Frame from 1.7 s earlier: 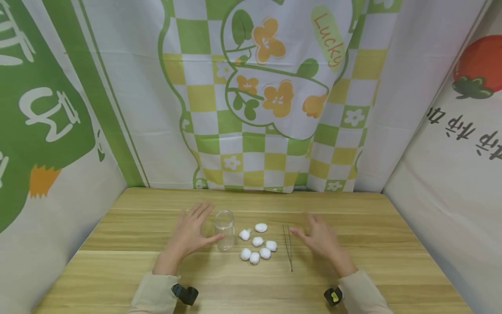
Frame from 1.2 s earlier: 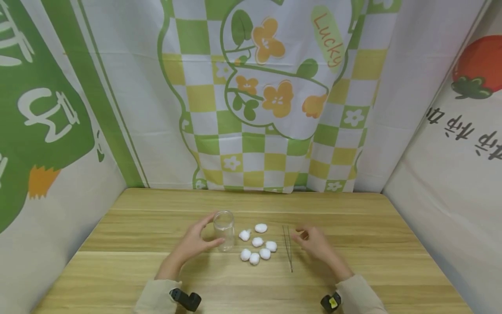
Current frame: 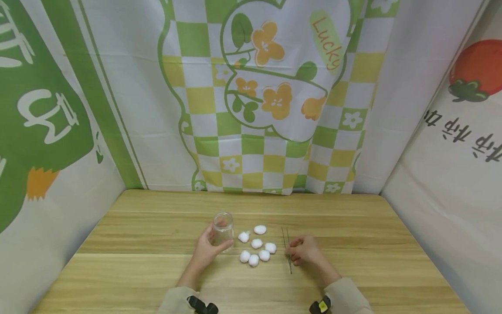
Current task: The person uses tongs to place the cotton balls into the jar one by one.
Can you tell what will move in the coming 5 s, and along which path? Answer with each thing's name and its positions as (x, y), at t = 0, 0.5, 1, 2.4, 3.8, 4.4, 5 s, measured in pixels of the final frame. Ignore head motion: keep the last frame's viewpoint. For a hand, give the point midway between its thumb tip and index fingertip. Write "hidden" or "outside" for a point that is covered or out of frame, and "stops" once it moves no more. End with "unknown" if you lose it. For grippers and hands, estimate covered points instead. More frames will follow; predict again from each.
metal tongs: (288, 251) (288, 251) (289, 251) (289, 247) (285, 252) (283, 244) (278, 238)
white cotton ball: (271, 248) (271, 248) (271, 248) (271, 248) (268, 249) (268, 241) (263, 232)
right hand: (280, 248) (279, 248) (280, 248) (281, 243) (279, 248) (279, 242) (274, 236)

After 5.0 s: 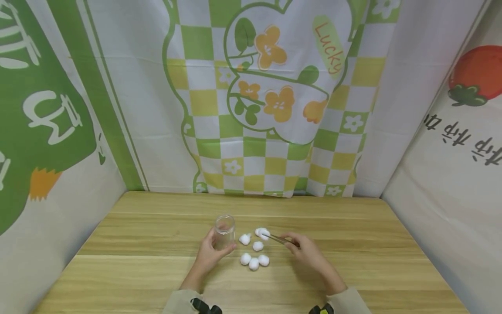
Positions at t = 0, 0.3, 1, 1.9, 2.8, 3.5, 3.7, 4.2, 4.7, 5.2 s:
metal tongs: (280, 240) (274, 235) (266, 231) (253, 229) (245, 233) (251, 231) (253, 230) (265, 226) (270, 226) (274, 229)
white cotton ball: (264, 234) (258, 229) (249, 225) (237, 221) (229, 226) (224, 248) stops
right hand: (276, 238) (270, 234) (261, 230) (249, 229) (242, 233) (246, 232) (249, 230) (259, 226) (265, 226) (269, 229)

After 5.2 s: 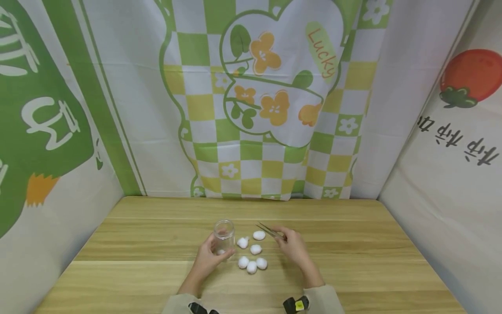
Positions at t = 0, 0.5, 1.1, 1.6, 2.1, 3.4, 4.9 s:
metal tongs: (271, 231) (276, 237) (275, 239) (272, 241) (270, 241) (272, 232) (264, 225)
white cotton ball: (259, 235) (259, 235) (259, 235) (258, 235) (255, 236) (257, 226) (245, 217)
right hand: (267, 232) (269, 236) (270, 240) (267, 242) (267, 242) (269, 234) (261, 228)

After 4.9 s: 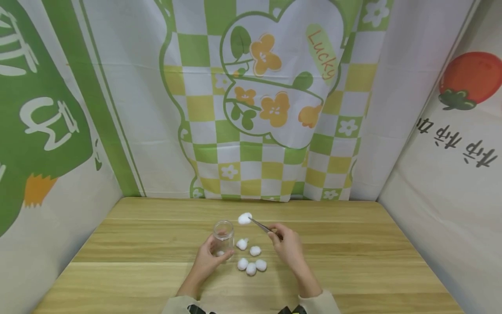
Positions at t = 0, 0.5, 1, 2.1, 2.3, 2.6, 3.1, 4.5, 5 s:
metal tongs: (264, 227) (254, 229) (246, 235) (244, 236) (244, 235) (249, 235) (253, 231) (263, 235) (264, 238)
white cotton ball: (245, 218) (235, 220) (225, 227) (226, 231) (226, 249) stops
right hand: (261, 230) (252, 232) (243, 237) (242, 238) (242, 238) (244, 236) (249, 233) (261, 235) (261, 238)

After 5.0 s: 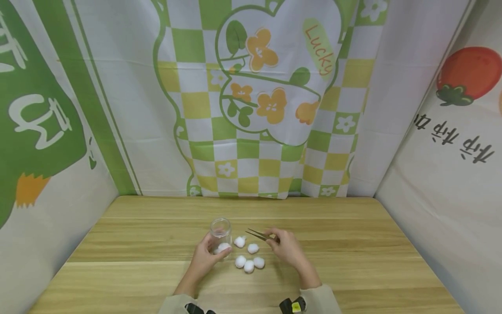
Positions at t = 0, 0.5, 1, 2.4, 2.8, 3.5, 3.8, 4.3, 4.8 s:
metal tongs: (261, 235) (260, 237) (257, 242) (254, 245) (252, 246) (251, 248) (251, 246) (256, 238) (262, 231)
white cotton ball: (239, 242) (239, 242) (239, 242) (239, 242) (237, 243) (236, 244) (237, 241) (241, 232) (246, 223)
right hand: (259, 236) (258, 239) (254, 242) (251, 246) (249, 246) (248, 249) (250, 246) (254, 240) (260, 232)

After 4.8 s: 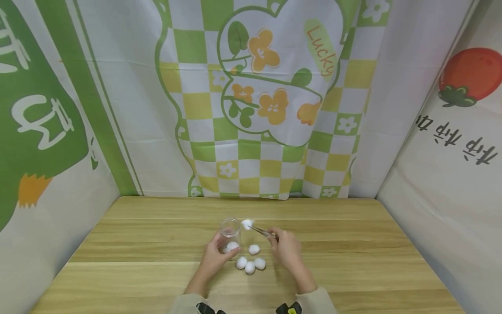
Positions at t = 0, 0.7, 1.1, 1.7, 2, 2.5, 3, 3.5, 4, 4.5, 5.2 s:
metal tongs: (263, 232) (264, 229) (265, 227) (265, 225) (265, 225) (261, 226) (257, 227) (254, 229) (252, 232) (248, 235) (251, 232)
white cotton ball: (247, 224) (248, 219) (248, 217) (248, 214) (247, 214) (244, 215) (239, 217) (236, 220) (233, 222) (230, 229) (229, 242)
right hand: (261, 233) (262, 230) (262, 229) (262, 227) (262, 227) (259, 227) (256, 229) (253, 232) (250, 234) stops

